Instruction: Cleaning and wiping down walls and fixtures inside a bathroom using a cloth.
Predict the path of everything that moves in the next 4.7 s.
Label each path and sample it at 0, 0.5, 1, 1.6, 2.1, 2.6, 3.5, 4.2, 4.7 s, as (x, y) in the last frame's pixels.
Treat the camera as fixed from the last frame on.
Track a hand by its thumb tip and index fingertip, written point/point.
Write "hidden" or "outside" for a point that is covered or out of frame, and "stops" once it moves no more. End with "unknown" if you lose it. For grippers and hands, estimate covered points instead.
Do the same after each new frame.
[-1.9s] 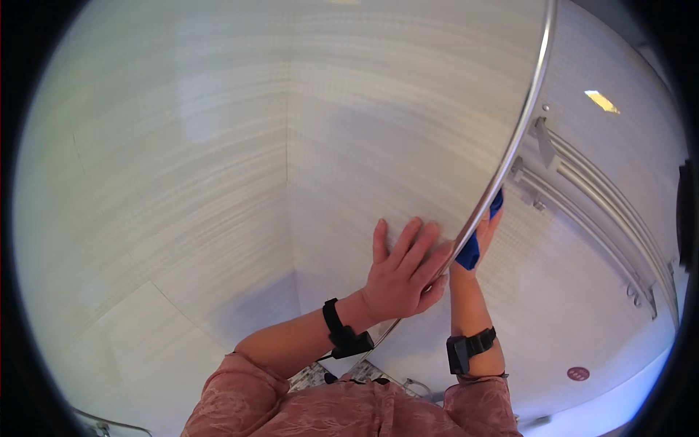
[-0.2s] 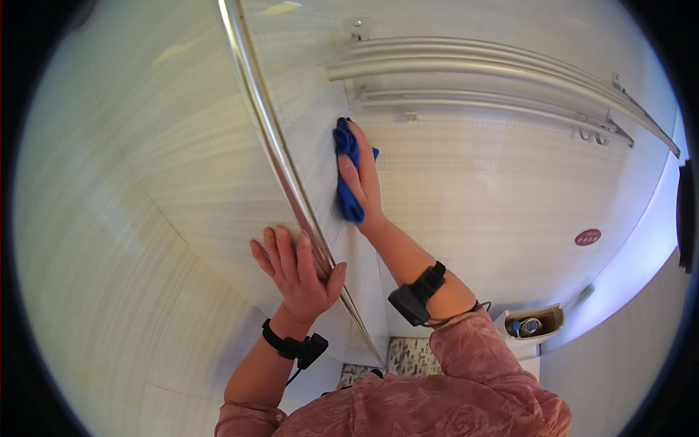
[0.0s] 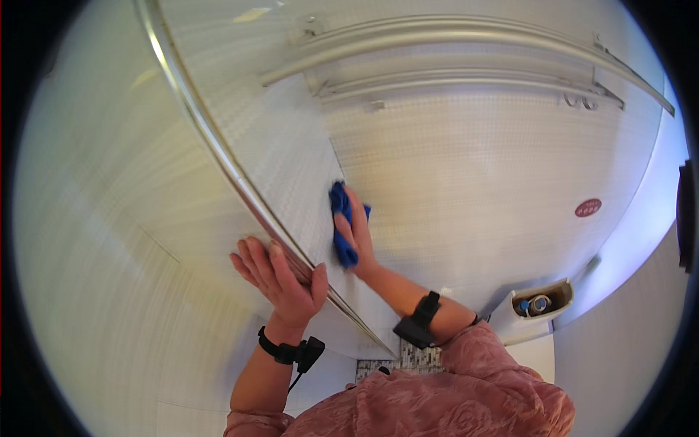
blue cleaning cloth: (343, 223) (348, 241) (341, 244) (351, 271) (367, 297) (373, 286) (328, 271) (312, 221) (362, 275)
left hand: (315, 263)/(270, 241) (308, 260)/(268, 240) (302, 263)/(261, 244) (302, 268)/(263, 253) (303, 271)/(263, 257) (305, 273)/(267, 260) (314, 277)/(273, 261) (315, 281)/(281, 262) (311, 275)/(274, 261)
right hand: (337, 217)/(345, 189) (340, 242)/(350, 213) (337, 242)/(348, 215) (350, 265)/(360, 250) (366, 286)/(373, 281) (368, 276)/(375, 269) (325, 275)/(333, 241) (306, 223)/(315, 183) (358, 270)/(368, 256)

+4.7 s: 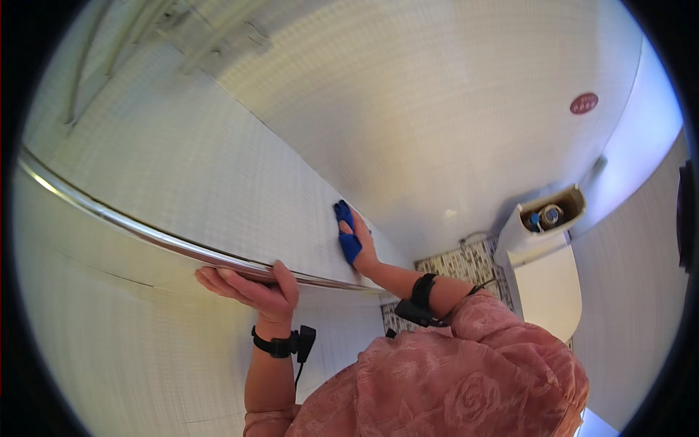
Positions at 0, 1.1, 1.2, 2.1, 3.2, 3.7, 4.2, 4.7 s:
blue cleaning cloth: (346, 232) (359, 241) (370, 239) (392, 277) (141, 236) (229, 249) (279, 259) (262, 250)
left hand: (274, 262)/(220, 268) (273, 280)/(212, 292) (279, 274)/(217, 286) (276, 282)/(212, 303) (249, 292)/(181, 275) (275, 270)/(220, 250) (302, 284)/(287, 271) (299, 274)/(277, 259)
right hand: (340, 228)/(347, 209) (358, 232)/(363, 233) (372, 230)/(378, 233) (387, 263)/(386, 267) (183, 256)/(138, 240) (257, 255)/(233, 237) (293, 279)/(281, 264) (290, 267)/(278, 236)

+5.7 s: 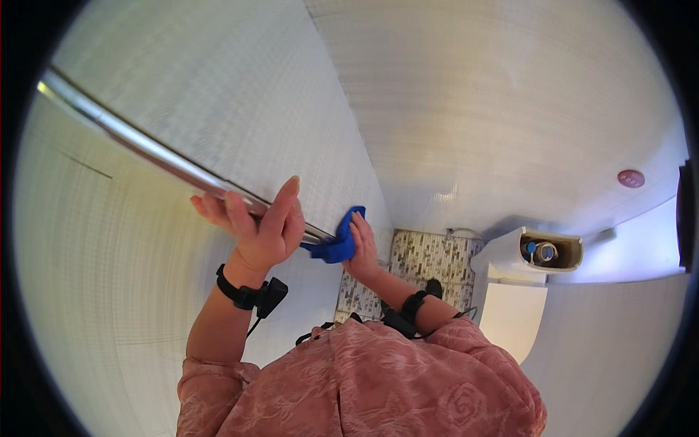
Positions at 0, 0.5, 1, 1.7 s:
blue cleaning cloth: (339, 243) (343, 247) (358, 242) (170, 116)
left hand: (284, 200)/(294, 182) (284, 204)/(296, 188) (305, 211)/(318, 184) (293, 225)/(268, 202)
right hand: (340, 248)/(351, 222) (344, 254)/(356, 224) (353, 253)/(365, 224) (202, 143)/(161, 100)

